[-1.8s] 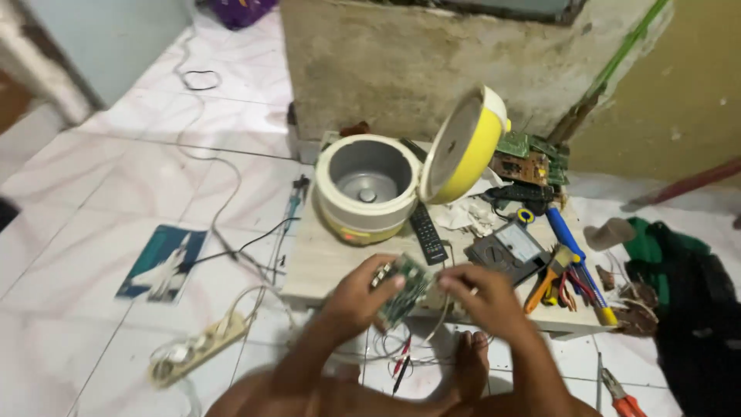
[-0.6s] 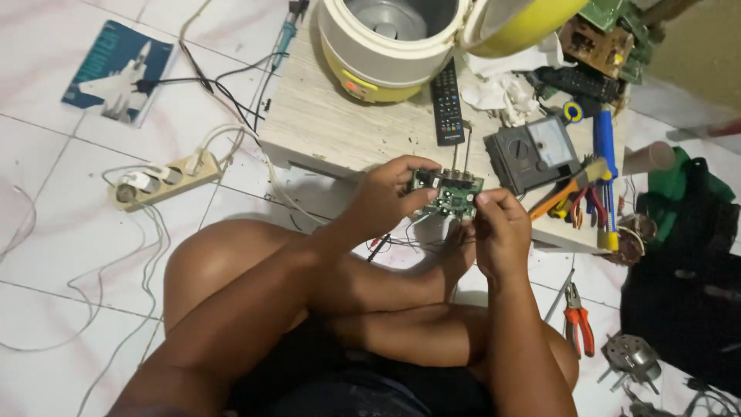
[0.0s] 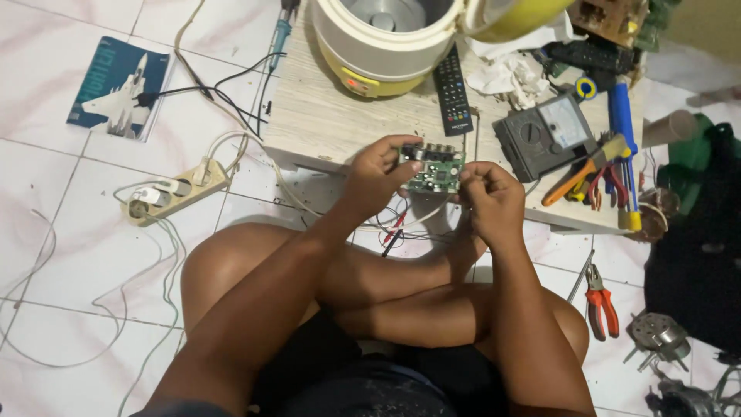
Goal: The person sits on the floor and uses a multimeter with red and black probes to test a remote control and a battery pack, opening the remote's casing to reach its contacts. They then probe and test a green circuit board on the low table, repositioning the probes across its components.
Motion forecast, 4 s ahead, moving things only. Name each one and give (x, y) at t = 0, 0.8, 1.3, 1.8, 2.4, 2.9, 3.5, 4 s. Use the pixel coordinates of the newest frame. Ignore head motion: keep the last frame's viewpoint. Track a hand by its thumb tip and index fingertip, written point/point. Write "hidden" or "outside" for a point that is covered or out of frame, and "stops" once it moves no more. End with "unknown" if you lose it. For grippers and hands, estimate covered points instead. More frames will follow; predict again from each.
green circuit board: (431, 168) (400, 162) (406, 166) (416, 165) (417, 153) (403, 147) stops
left hand: (416, 166)/(415, 141) (382, 167)/(379, 137) (390, 171)/(396, 147) (400, 159)/(396, 138) (398, 142)/(392, 120) (401, 148)/(393, 122) (395, 161)/(383, 124) (431, 243)/(439, 234)
right hand: (465, 175)/(462, 172) (435, 165)/(437, 165) (446, 169)/(452, 172) (460, 167)/(459, 168) (451, 155)/(451, 147) (568, 150)/(567, 166) (484, 215)/(478, 219) (562, 222)/(559, 212)

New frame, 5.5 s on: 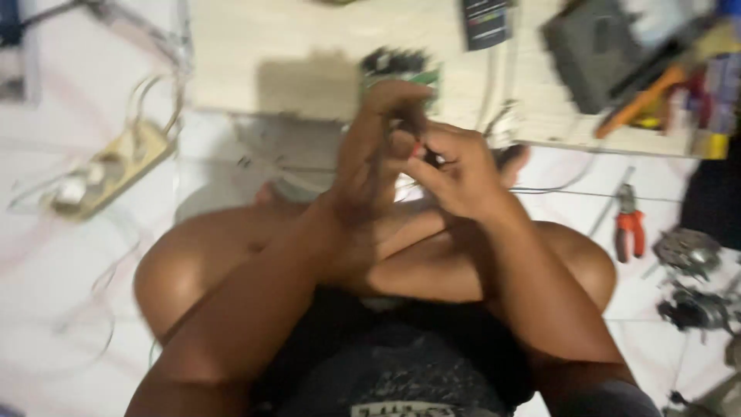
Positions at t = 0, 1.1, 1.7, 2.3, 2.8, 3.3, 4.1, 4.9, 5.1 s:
red multimeter probe: (418, 152) (490, 105) (443, 114) (435, 110) (439, 110) (435, 109) (426, 104) (401, 99) (408, 101)
black multimeter probe: (432, 159) (306, 59) (352, 86) (353, 86) (360, 88) (361, 86) (360, 84) (338, 84) (340, 84)
left hand: (412, 142)/(428, 99) (344, 63)/(338, 43) (380, 79)/(372, 61) (383, 86)/(379, 74) (386, 88)/(383, 76) (388, 88)/(383, 76) (386, 87)/(383, 77) (385, 88)/(381, 78) (385, 79)/(380, 74)
right hand: (406, 157)/(420, 164) (522, 95)/(503, 101) (441, 113)/(438, 99) (432, 109)/(431, 97) (434, 108)/(432, 97) (429, 110)/(425, 97) (420, 108)/(416, 90) (423, 106)/(420, 87) (423, 98)/(419, 87)

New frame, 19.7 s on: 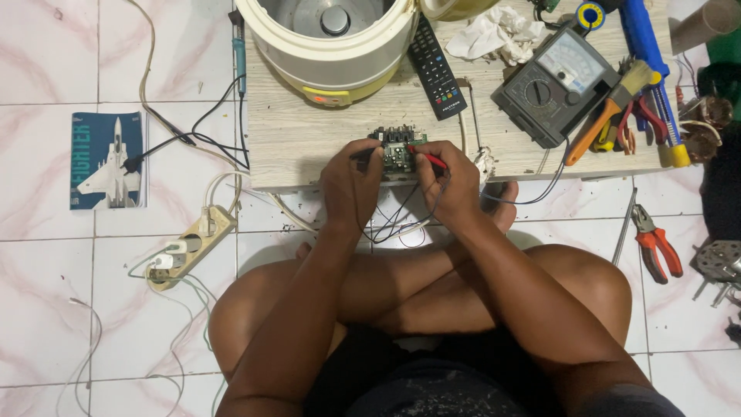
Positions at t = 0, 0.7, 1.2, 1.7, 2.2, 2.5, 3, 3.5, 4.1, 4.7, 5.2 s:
red multimeter probe: (431, 159) (433, 158) (446, 169) stops
black multimeter probe: (362, 155) (362, 155) (385, 165) stops
left hand: (381, 150)/(380, 143) (379, 148)/(380, 141) (404, 166)/(400, 155) (400, 159)/(399, 154) (398, 161)/(397, 154) (399, 162)/(398, 155) (399, 162)/(399, 155) (400, 161)/(399, 155) (401, 160)/(398, 154) (401, 161)/(399, 156) (400, 166)/(404, 162)
right hand: (419, 156)/(418, 150) (421, 156)/(418, 152) (432, 168)/(432, 161) (431, 166)/(428, 161) (428, 165)/(427, 160) (425, 164)/(423, 158) (426, 162)/(423, 159) (428, 163)/(423, 161) (426, 164)/(422, 162) (429, 165)/(424, 162) (434, 171)/(427, 163)

